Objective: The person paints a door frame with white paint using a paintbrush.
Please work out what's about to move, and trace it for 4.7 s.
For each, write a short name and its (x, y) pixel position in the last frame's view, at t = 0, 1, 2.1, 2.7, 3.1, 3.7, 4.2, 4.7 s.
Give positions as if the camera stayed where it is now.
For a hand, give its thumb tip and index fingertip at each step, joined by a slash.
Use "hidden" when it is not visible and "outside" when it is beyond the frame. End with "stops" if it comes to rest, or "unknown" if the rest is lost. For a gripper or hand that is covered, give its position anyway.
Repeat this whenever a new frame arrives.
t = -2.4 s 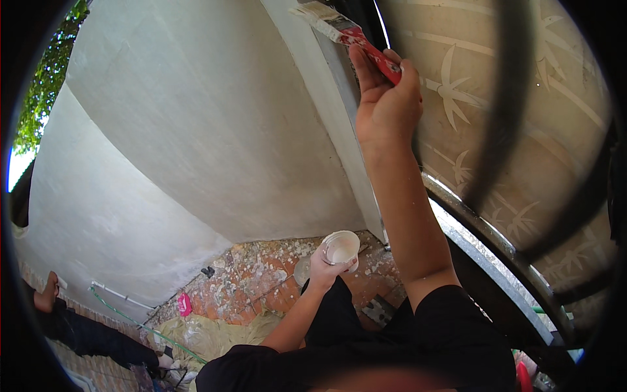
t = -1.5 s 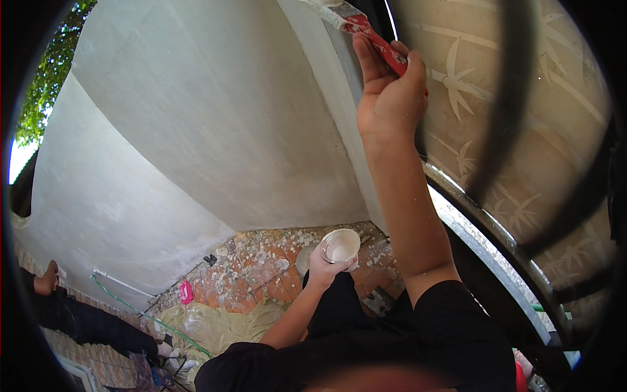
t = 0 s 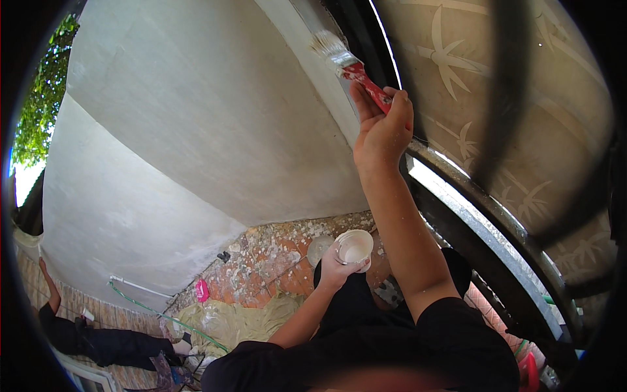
red-handled paintbrush: (357, 73) (346, 44) (420, 193) (471, 245) (476, 251) (427, 232) (380, 237) (375, 235)
white plastic paint cup: (354, 249) (367, 243) (377, 220) (421, 245) (423, 248) (398, 246) (382, 249) (378, 249)
left hand: (366, 260)/(358, 238) (379, 257)/(371, 232) (389, 233)/(380, 214) (429, 257)/(427, 230) (432, 258)/(430, 231) (404, 259)/(397, 233) (390, 263)/(379, 236) (388, 263)/(376, 237)
right hand: (408, 88)/(388, 89) (397, 49)/(381, 53) (436, 178)/(430, 183) (493, 229)/(479, 240) (505, 239)/(487, 246) (455, 213)/(446, 220) (386, 220)/(391, 221) (377, 219)/(384, 219)

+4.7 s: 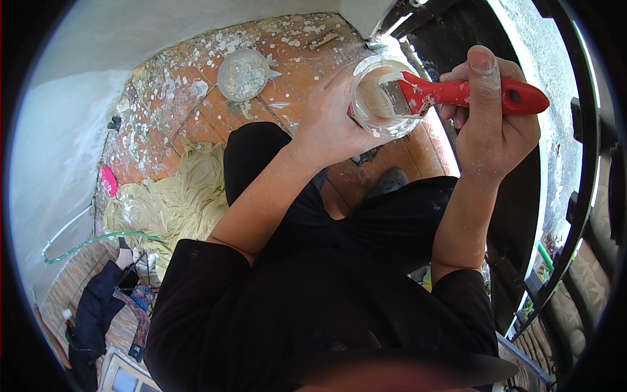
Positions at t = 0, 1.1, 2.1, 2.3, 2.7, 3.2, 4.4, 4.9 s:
red-handled paintbrush: (439, 94) (471, 107) (509, 43) (506, 27) hidden hidden hidden outside
white plastic paint cup: (385, 98) (376, 92) (308, 18) outside (297, 28) (283, 24) (275, 28) (296, 25)
left hand: (402, 132)/(384, 71) (394, 124)/(377, 68) (341, 45)/(310, 5) (329, 20)/outside (320, 52)/(304, 13) (308, 42)/(290, 9) (295, 42)/(280, 14) (316, 41)/(302, 9)
right hand: (479, 64)/(463, 59) (550, 111)/(520, 81) (558, 91)/(534, 73) (549, 82)/(527, 61) (568, 58)/(549, 32) unknown

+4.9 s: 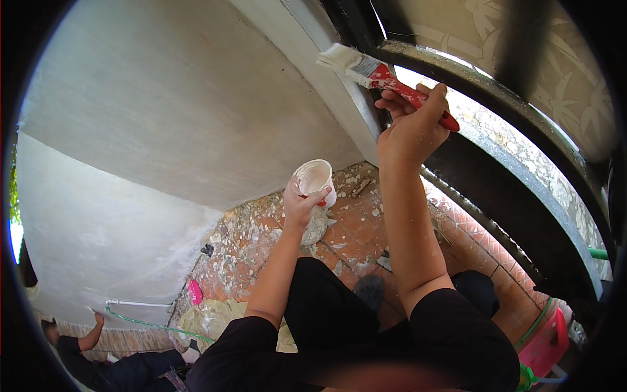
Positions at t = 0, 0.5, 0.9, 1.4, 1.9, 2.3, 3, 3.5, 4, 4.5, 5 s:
red-handled paintbrush: (386, 80) (361, 21) (358, 41) (371, 40) (385, 98) (373, 68) (383, 72) (398, 115) (389, 113) (398, 120) (396, 126)
white plastic paint cup: (315, 181) (297, 189) (302, 189) (312, 182) (308, 183) (305, 188) (311, 188) (315, 184) (307, 186) (316, 185) (311, 186)
left hand: (329, 189)/(318, 170) (311, 194)/(300, 178) (314, 194)/(303, 178) (326, 188)/(313, 168) (322, 190)/(309, 171) (320, 196)/(306, 177) (325, 198)/(311, 177) (329, 192)/(312, 171) (320, 193)/(306, 174) (327, 194)/(313, 172) (320, 194)/(306, 173)
right hand: (441, 85)/(417, 89) (426, 28)/(398, 31) (415, 45)/(392, 50) (439, 51)/(409, 55) (432, 100)/(410, 104) (425, 71)/(401, 74) (436, 80)/(411, 80) (438, 115)/(421, 120) (427, 115)/(411, 118) (441, 122)/(422, 123) (428, 121)/(414, 125)

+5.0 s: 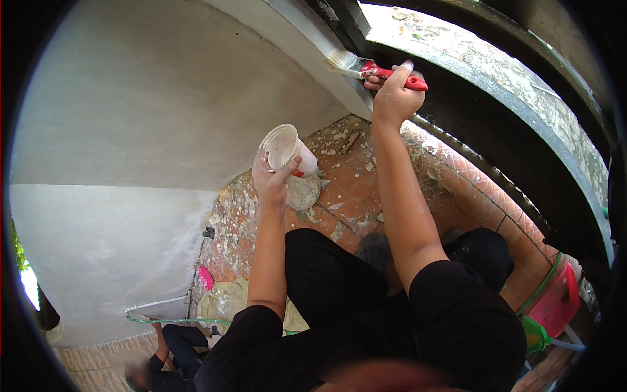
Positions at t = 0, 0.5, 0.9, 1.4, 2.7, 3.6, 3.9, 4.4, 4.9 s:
red-handled paintbrush: (373, 71) (355, 24) (361, 61) (362, 30) outside outside outside outside (327, 12)
left hand: (298, 158)/(281, 138) (303, 162)/(285, 140) (302, 158)/(284, 137) (308, 163)/(289, 138) (306, 167)/(286, 140) (311, 161)/(292, 134) stops
right hand: (409, 62)/(394, 68) (416, 29)/(392, 32) (400, 57)/(387, 66) (434, 33)/(403, 38) outside/(364, 3) outside outside outside (388, 8)/(366, 19)

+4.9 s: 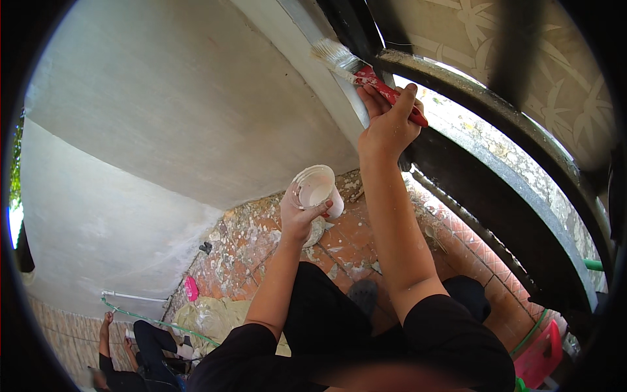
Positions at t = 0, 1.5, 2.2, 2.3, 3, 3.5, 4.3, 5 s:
red-handled paintbrush: (368, 79) (394, 137) (306, 147) (278, 169) (286, 179) (315, 154) (292, 183) (294, 171)
right hand: (416, 85)/(397, 91) (425, 132)/(414, 141) (278, 82)/(306, 103) (248, 119)/(276, 137) (262, 135)/(285, 151) (295, 100)/(320, 110) (270, 147)/(290, 161) (270, 124)/(298, 139)

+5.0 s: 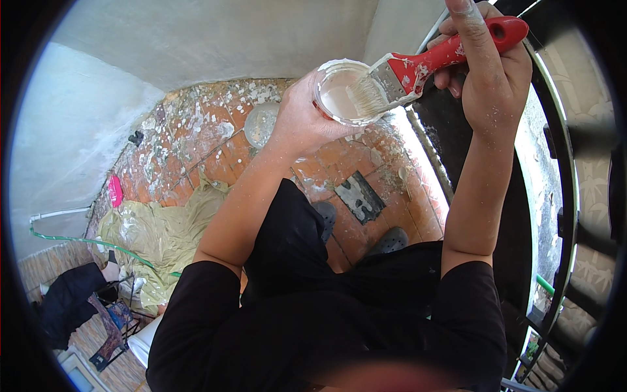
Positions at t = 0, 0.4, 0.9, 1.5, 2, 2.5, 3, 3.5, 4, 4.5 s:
red-handled paintbrush: (425, 66) (459, 59) (489, 62) (435, 83) (422, 73) (414, 76) (422, 87) (420, 68) (418, 88) (417, 79)
white plastic paint cup: (348, 93) (341, 89) (337, 24) (338, 38) (336, 40) (332, 41) (338, 41) (330, 42) (336, 42) (343, 40)
left hand: (370, 125)/(352, 73) (360, 116)/(347, 72) (363, 39)/(345, 15) (358, 40)/(340, 23) (354, 42)/(339, 23) (348, 42)/(334, 25) (354, 41)/(340, 24) (345, 43)/(333, 27) (351, 42)/(339, 27) (359, 42)/(346, 23)
right hand: outside/(457, 33) outside/(502, 25) (549, 77)/(529, 75) (461, 122)/(447, 110) (442, 104)/(432, 97) (436, 105)/(425, 99) (445, 116)/(433, 110) (442, 100)/(429, 93) (440, 117)/(431, 111) (439, 107)/(429, 102)

